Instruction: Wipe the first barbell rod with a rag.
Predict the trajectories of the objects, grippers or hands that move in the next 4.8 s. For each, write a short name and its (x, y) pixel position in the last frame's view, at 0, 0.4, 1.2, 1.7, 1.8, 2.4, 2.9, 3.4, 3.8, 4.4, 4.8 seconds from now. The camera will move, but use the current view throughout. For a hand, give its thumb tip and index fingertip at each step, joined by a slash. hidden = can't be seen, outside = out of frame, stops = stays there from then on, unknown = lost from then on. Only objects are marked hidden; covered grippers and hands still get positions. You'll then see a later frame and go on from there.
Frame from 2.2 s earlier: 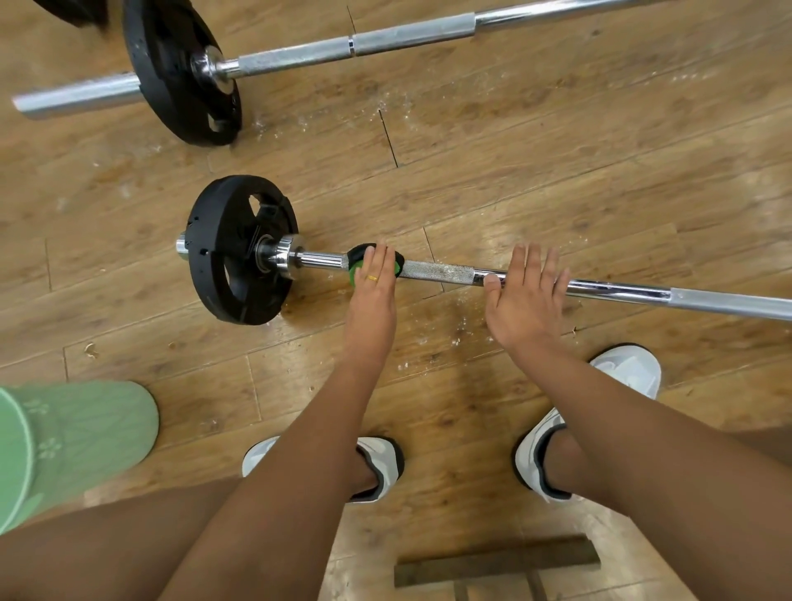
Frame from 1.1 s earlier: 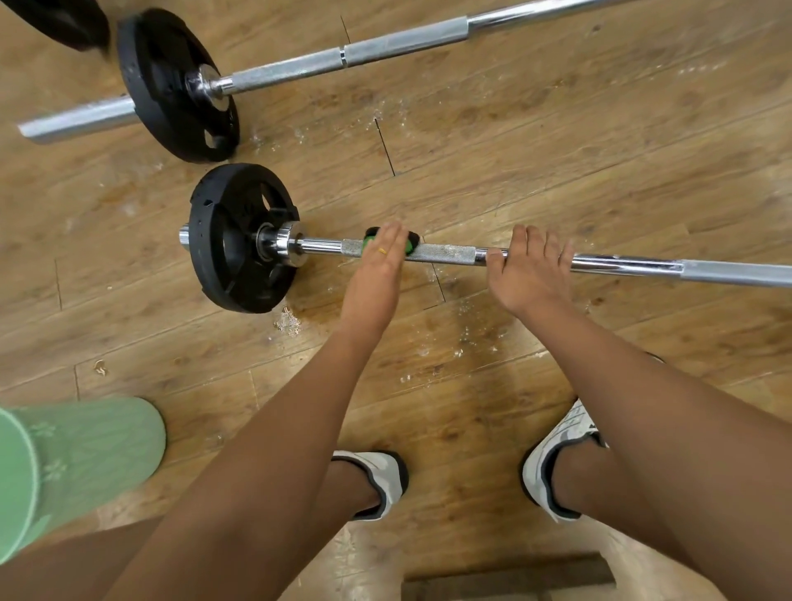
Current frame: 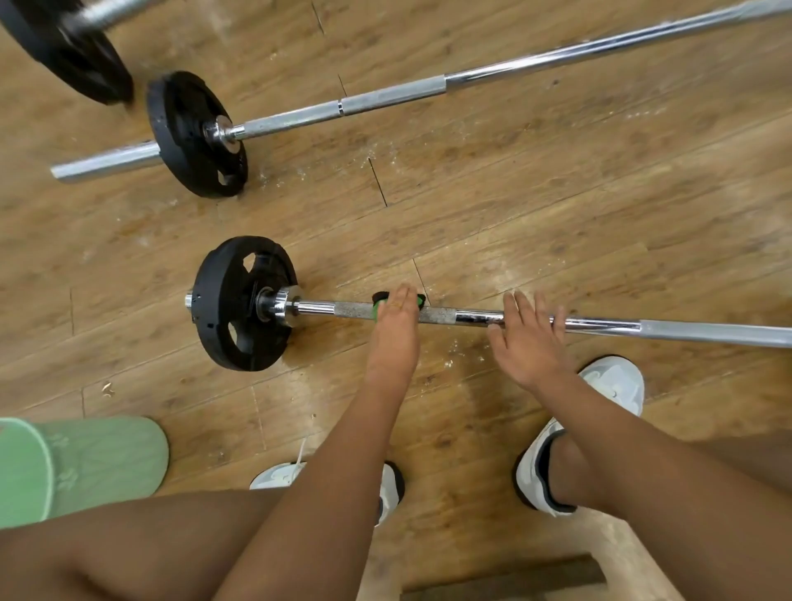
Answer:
short chrome barbell with black plates: (547, 322) (545, 340) (543, 351) (545, 353) (546, 354) (545, 388) (544, 409) (546, 419) (545, 401) (547, 367) (548, 353)
green and black rag: (396, 302) (401, 321) (411, 333) (407, 333) (403, 332) (433, 368) (424, 389) (417, 392) (399, 374) (409, 336) (406, 330)
left hand: (395, 316)/(407, 277) (401, 342)/(419, 298) (411, 352)/(427, 311) (407, 346)/(417, 318) (405, 344)/(408, 317) (430, 388)/(449, 346) (412, 419)/(433, 370) (412, 419)/(425, 374) (397, 396)/(409, 357) (402, 367)/(419, 325) (404, 365)/(420, 316)
right hand: (495, 321)/(510, 290) (489, 348)/(507, 308) (490, 365)/(507, 319) (493, 367)/(507, 320) (498, 374)/(508, 322) (493, 418)/(507, 357) (501, 442)/(508, 381) (498, 452)/(509, 392) (495, 416)/(508, 373) (501, 371)/(509, 335) (498, 353)/(509, 319)

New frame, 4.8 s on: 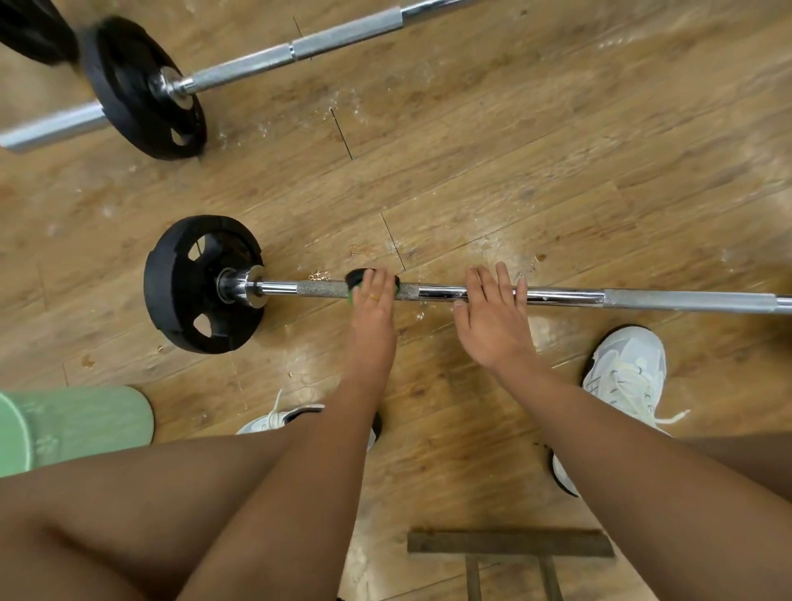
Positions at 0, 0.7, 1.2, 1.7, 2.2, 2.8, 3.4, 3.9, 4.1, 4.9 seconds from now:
short chrome barbell with black plates: (511, 295) (512, 267) (516, 256) (511, 258) (509, 258) (506, 259) (507, 276) (506, 303) (509, 313) (506, 359)
green and black rag: (370, 281) (366, 256) (419, 246) (414, 261) (412, 259) (416, 255) (428, 274) (413, 302) (448, 312) (444, 357)
left hand: (370, 316)/(383, 266) (367, 284)/(380, 237) (427, 261)/(438, 223) (430, 269)/(397, 226) (371, 263)/(367, 235) (371, 262)/(365, 234) (371, 287)/(362, 253) (377, 304)/(365, 275) (377, 321)/(362, 288) (387, 371)/(358, 334)
right hand: (461, 298)/(473, 264) (463, 268)/(475, 237) (468, 253)/(475, 227) (437, 278)/(423, 235) (401, 277)/(406, 230) (441, 274)/(418, 229) (446, 289)/(430, 241) (434, 310)/(411, 266) (471, 331)/(453, 278) (472, 369)/(443, 320)

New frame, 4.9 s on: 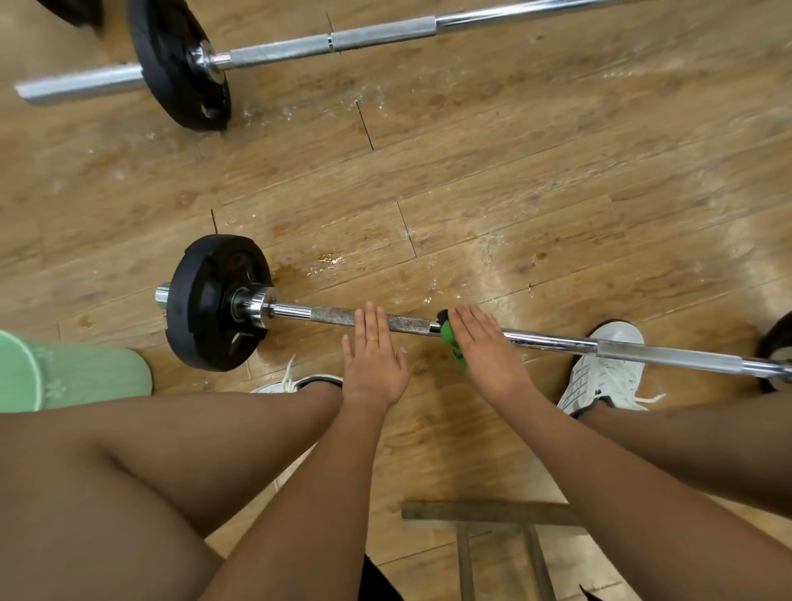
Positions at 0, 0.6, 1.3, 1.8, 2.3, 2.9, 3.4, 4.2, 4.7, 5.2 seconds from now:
short chrome barbell with black plates: (511, 337) (514, 331) (519, 298) (521, 270) (524, 248) (531, 222) (532, 210) (526, 250) (524, 271) (524, 290)
green and black rag: (454, 333) (458, 326) (458, 293) (452, 261) (468, 245) (467, 218) (465, 204) (477, 246) (467, 262) (469, 288)
left hand: (400, 343)/(375, 307) (407, 331)/(378, 299) (414, 285)/(387, 256) (414, 249)/(399, 221) (417, 239)/(411, 210) (423, 206)/(418, 182) (426, 193)/(421, 170) (417, 255)/(410, 216) (416, 281)/(407, 240) (416, 300)/(404, 261)
right hand: (478, 346)/(456, 299) (479, 339)/(463, 293) (473, 293)/(462, 257) (465, 267)/(456, 230) (476, 243)/(473, 215) (476, 214)/(470, 191) (478, 214)/(468, 170) (481, 261)/(482, 219) (456, 271)/(472, 238) (470, 289)/(471, 261)

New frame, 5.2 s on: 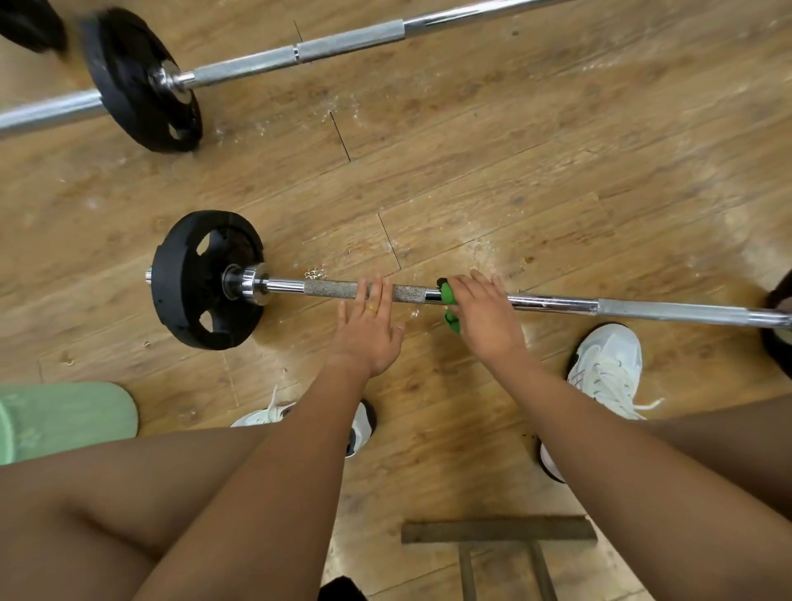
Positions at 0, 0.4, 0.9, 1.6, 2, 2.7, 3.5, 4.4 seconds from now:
short chrome barbell with black plates: (511, 301) (506, 317) (505, 322) (510, 300) (505, 278) (502, 268) (508, 241) (504, 217)
green and black rag: (454, 301) (494, 320) (524, 326) (502, 300) (508, 282) (506, 267) (527, 237) (516, 217)
left hand: (400, 318)/(385, 278) (451, 332)/(443, 291) (456, 347)/(442, 300) (451, 324)/(444, 274) (454, 305)/(446, 254) (457, 287)/(445, 240) (453, 257)/(448, 211) (457, 227)/(450, 184)
right hand: (456, 303)/(454, 273) (497, 319)/(499, 290) (531, 323)/(536, 292) (511, 319)/(506, 279) (516, 288)/(506, 265) (517, 275)/(505, 248) (534, 245)/(530, 221) (525, 230)/(511, 196)

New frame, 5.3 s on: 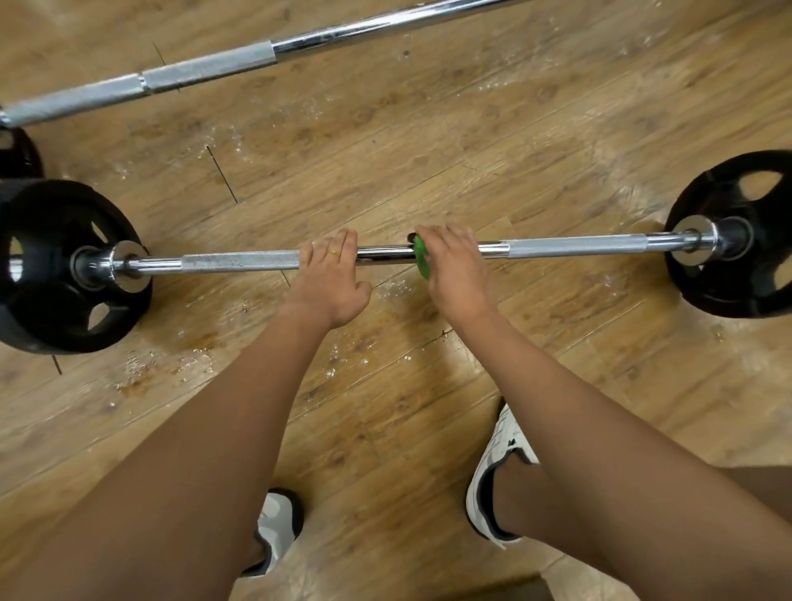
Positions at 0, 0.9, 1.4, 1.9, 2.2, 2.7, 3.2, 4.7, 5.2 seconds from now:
short chrome barbell with black plates: (406, 253) (417, 344) (426, 370) (430, 370) (432, 363) (429, 337) (424, 312) (426, 242) (424, 240)
green and black rag: (424, 254) (442, 337) (448, 367) (545, 285) (593, 251) (482, 324) (485, 302) (482, 239) (498, 234)
left hand: (363, 276)/(350, 228) (372, 382)/(356, 324) (371, 421)/(357, 351) (409, 376)/(405, 312) (407, 354)/(400, 290) (420, 350)/(410, 304) (415, 313)/(408, 277) (412, 245)/(395, 214) (409, 246)/(401, 226)
right hand: (436, 261)/(423, 232) (455, 356)/(446, 314) (472, 379)/(448, 335) (549, 267)/(486, 245) (620, 242)/(559, 204) (495, 336)/(477, 303) (490, 315)/(481, 287) (486, 242)/(478, 224) (497, 237)/(494, 220)

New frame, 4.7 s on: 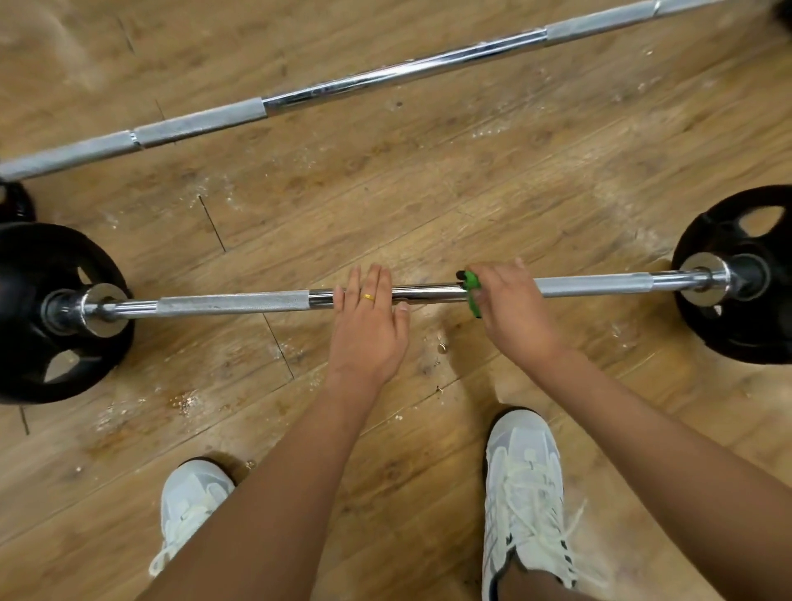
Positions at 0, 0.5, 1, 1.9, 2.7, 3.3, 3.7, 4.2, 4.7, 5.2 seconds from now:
short chrome barbell with black plates: (415, 294) (412, 291) (415, 339) (417, 394) (414, 429) (419, 385) (415, 360) (412, 347) (419, 333) (417, 312)
green and black rag: (474, 290) (491, 284) (476, 338) (498, 392) (512, 422) (529, 376) (534, 355) (528, 341) (524, 323) (517, 306)
left hand: (398, 298)/(381, 265) (396, 299)/(388, 277) (397, 367)/(382, 312) (414, 421)/(381, 371) (464, 474)/(441, 413) (468, 427)/(441, 368) (473, 398)/(439, 336) (470, 385)/(439, 321) (468, 372)/(441, 305) (466, 345)/(441, 282)
right hand: (479, 293)/(470, 274) (490, 288)/(487, 270) (484, 343)/(470, 319) (501, 388)/(482, 372) (540, 441)/(517, 401) (534, 389)/(529, 358) (540, 355)/(528, 325) (538, 342)/(526, 316) (532, 320)/(523, 298) (524, 306)/(515, 286)

